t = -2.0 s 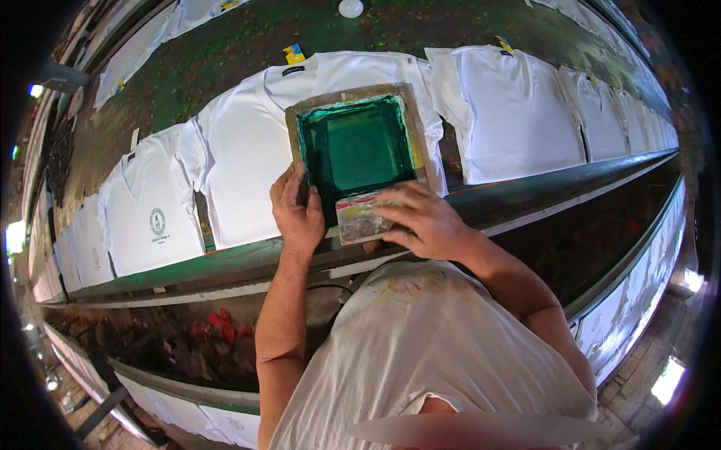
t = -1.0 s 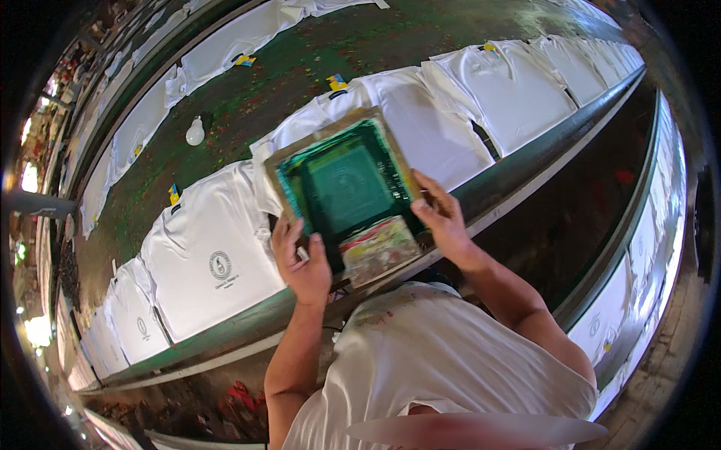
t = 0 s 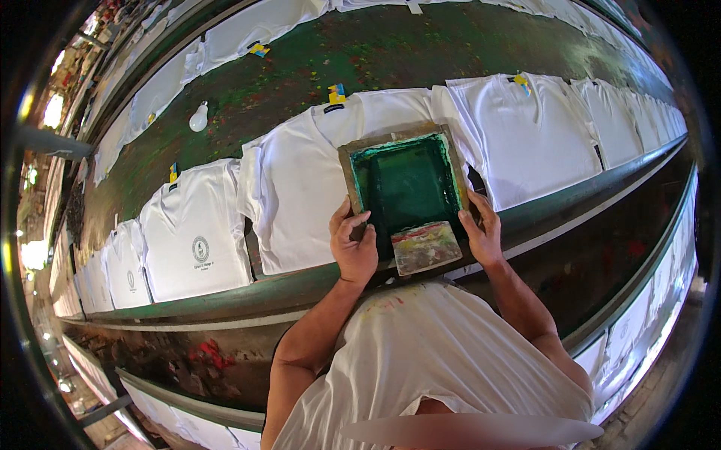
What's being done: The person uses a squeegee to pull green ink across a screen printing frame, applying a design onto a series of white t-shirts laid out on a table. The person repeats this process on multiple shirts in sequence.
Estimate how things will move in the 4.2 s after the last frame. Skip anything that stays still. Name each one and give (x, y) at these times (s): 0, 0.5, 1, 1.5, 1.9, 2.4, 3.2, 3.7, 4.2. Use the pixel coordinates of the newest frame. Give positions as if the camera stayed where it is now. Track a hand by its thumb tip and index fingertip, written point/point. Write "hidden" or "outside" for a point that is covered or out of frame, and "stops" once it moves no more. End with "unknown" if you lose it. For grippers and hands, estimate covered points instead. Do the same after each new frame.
paint-stained wooden squeegee: (426, 247) (422, 248) (421, 249) (423, 247) (419, 242) (421, 231) (406, 175) (415, 239) (417, 235)
left hand: (370, 227)/(369, 214) (366, 228)/(363, 217) (364, 229)/(359, 218) (361, 224)/(356, 213) (357, 220)/(353, 209) (354, 215)/(357, 195) (347, 223)/(358, 203) (343, 220)/(352, 205) (344, 186)/(369, 137)
right hand: (460, 213)/(467, 191) (466, 212)/(465, 193) (466, 212)/(464, 192) (454, 231)/(455, 209) (430, 256)/(418, 239) (435, 243)/(417, 227) (425, 182)/(402, 168) (424, 255)/(410, 234) (435, 243)/(411, 230)

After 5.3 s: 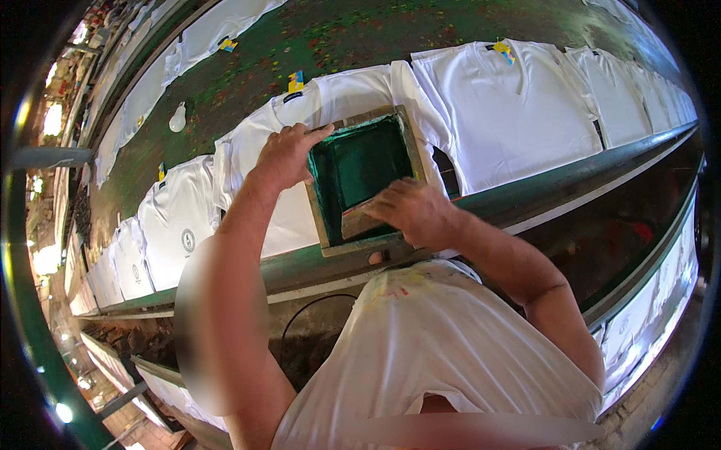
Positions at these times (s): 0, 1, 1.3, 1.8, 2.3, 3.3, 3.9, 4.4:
wooden screen printing frame with green mesh: (365, 175) (366, 176) (364, 176) (365, 178) (421, 151) (557, 132) (551, 130) (551, 128)
paint-stained wooden squeegee: (375, 215) (377, 229) (381, 235) (384, 236) (441, 221) (569, 181) (563, 181) (561, 182)
left hand: (308, 176)/(330, 129) (305, 177)/(323, 125) (310, 183)/(295, 148) (323, 210)/(323, 191) (367, 193)/(362, 175) (530, 159)/(534, 147) (525, 158)/(526, 146) (520, 159)/(522, 147)
right hand: (396, 216)/(371, 205) (391, 243)/(372, 227) (391, 250)/(378, 228) (436, 196)/(437, 167) (481, 176)/(481, 148) (586, 150)/(581, 135) (579, 154)/(578, 135) (580, 155)/(578, 134)

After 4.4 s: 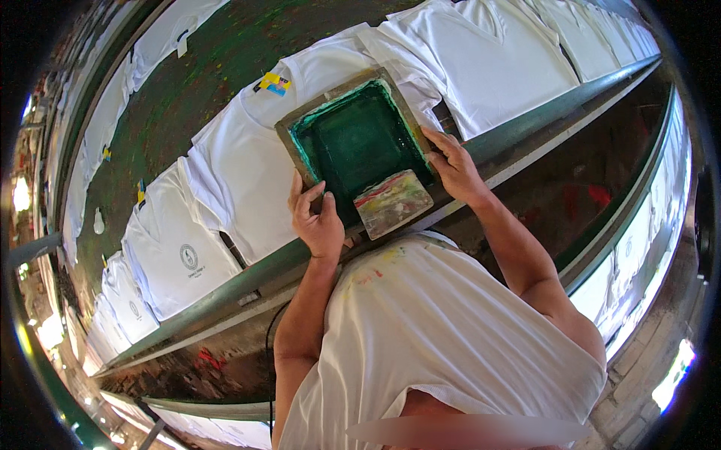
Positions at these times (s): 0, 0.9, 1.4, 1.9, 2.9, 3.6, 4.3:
paint-stained wooden squeegee: (393, 204) (379, 189) (401, 190) (395, 178) (366, 156) (353, 120) (347, 105)
left hand: (327, 195)/(322, 184) (295, 163)/(294, 112) (305, 157)/(310, 103) (305, 152)/(312, 103) (297, 159)/(303, 111) stops
right hand: (431, 155)/(423, 128) (397, 203)/(381, 191) (416, 202)/(392, 191) (416, 189)/(387, 180) (388, 161)/(358, 154) (375, 122)/(348, 119) (366, 105)/(338, 103)

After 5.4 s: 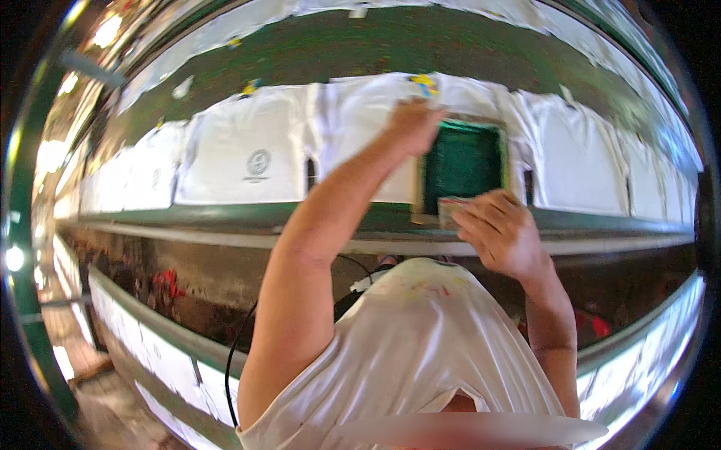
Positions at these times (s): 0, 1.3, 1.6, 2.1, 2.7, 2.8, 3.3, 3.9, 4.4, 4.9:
left hand: (425, 137)/(443, 109) (497, 313)/(490, 313) (488, 329)/(482, 330) (509, 262)/(531, 236) (523, 279)/(538, 263) (524, 292)/(532, 281) (577, 330)/(616, 296) (671, 293)/(680, 214) (647, 337)/(673, 262) unknown
right hand: (463, 237)/(462, 216) (330, 339)/(304, 326) (354, 341)/(335, 322) unknown

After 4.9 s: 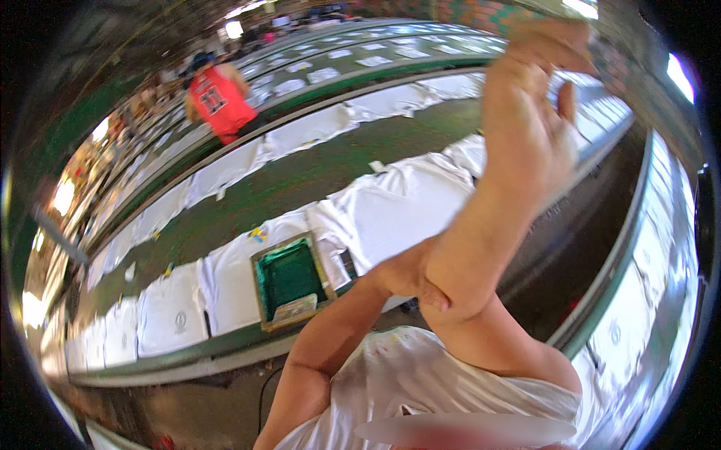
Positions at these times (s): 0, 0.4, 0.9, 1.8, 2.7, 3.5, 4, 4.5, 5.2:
wooden screen printing frame with green mesh: (291, 279) (291, 279) (291, 279) (291, 279) (291, 279) (300, 284) (292, 281) (374, 228) (449, 214)
paint-stained wooden squeegee: (295, 308) (295, 308) (295, 308) (295, 308) (295, 308) (295, 308) (297, 314) (394, 256) (474, 231)
left hand: (552, 166)/(570, 110) (487, 279)/(489, 203) (446, 169)/(497, 175) (396, 220)/(421, 193) (319, 184)/(252, 140) (271, 304)/(266, 288) (265, 309)/(267, 297) (346, 259)/(340, 245) (431, 237)/(431, 223)
right hand: (557, 95)/(550, 55) (521, 73)/(514, 30) (556, 89)/(543, 33) (475, 57)/(421, 9) (407, 138)/(348, 104) (341, 283)/(338, 267) (340, 291)/(342, 281) (425, 229)/(421, 220) (491, 212)/(487, 206)

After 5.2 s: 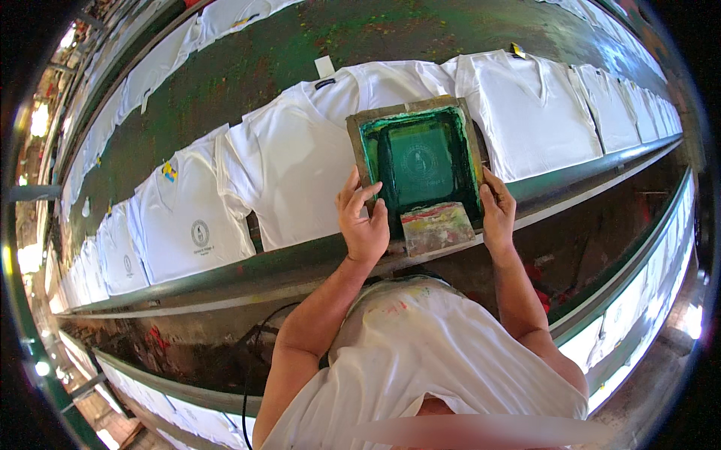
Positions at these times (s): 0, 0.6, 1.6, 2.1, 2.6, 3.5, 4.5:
wooden screen printing frame with green mesh: (418, 170) (404, 165) stops
paint-stained wooden squeegee: (437, 228) (427, 222) (420, 222) (425, 220) (422, 210) (406, 164) (417, 198)
left hand: (378, 202)/(381, 186) (368, 200)/(366, 186) (358, 198)/(357, 190) (360, 188)/(342, 163) (350, 162)/(364, 112) (347, 165)/(361, 119) (344, 165)/(358, 118)
right hand: (481, 187)/(481, 171) (467, 182)/(466, 164) (459, 183)/(460, 163) (460, 197)/(462, 176) (446, 220)/(428, 204) (430, 173)/(406, 157) (435, 210)/(416, 196)

